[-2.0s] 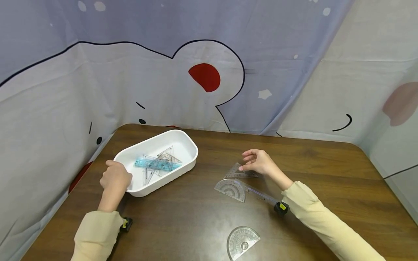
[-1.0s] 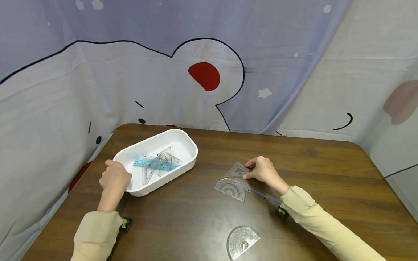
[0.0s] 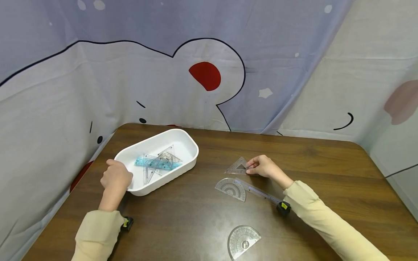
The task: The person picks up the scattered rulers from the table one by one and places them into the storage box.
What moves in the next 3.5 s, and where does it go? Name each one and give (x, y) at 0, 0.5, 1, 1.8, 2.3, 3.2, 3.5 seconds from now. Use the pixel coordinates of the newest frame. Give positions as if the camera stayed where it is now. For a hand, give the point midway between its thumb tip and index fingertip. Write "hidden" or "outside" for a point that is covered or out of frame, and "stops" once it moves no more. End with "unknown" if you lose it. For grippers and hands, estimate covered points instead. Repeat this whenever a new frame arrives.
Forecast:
clear triangular set square: (240, 167) (241, 165) (239, 157) (215, 141) (193, 138) (161, 137) hidden
right hand: (244, 169) (245, 168) (241, 160) (218, 146) (198, 141) (168, 142) unknown

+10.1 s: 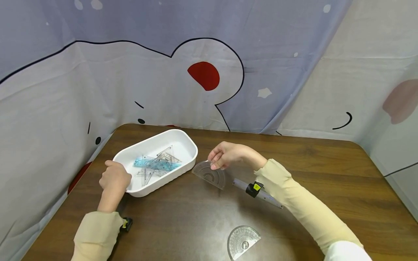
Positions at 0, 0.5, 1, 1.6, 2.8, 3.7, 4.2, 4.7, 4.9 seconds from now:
clear protractor with arc cutout: (210, 174) (185, 155) (170, 149) (160, 156) (159, 162) stops
right hand: (208, 165) (189, 149) (175, 147) (166, 152) (164, 153) (184, 161) (210, 170) (228, 191) (235, 197)

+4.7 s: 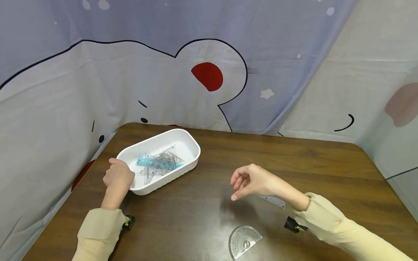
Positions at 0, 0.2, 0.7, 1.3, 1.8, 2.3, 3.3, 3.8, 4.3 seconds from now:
grey-tinted semicircular protractor: (244, 241) (244, 241) (244, 241) (243, 241) (243, 241) (243, 239) (241, 221) (233, 204) (221, 186)
right hand: (230, 190) (238, 197) (245, 221) (242, 234) (242, 235) (244, 231) (245, 212) (239, 196) (226, 179)

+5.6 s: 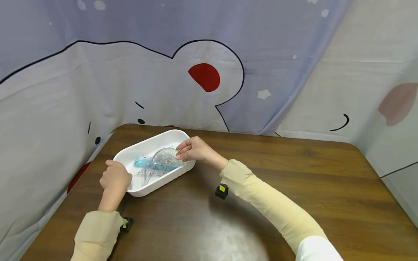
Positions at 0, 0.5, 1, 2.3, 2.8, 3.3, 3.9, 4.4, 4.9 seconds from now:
grey-tinted semicircular protractor: (168, 159) (160, 161) (162, 166) stops
right hand: (175, 154) (167, 155) (168, 155) (187, 159) (201, 167) (230, 172) (250, 186) (258, 194) (259, 195)

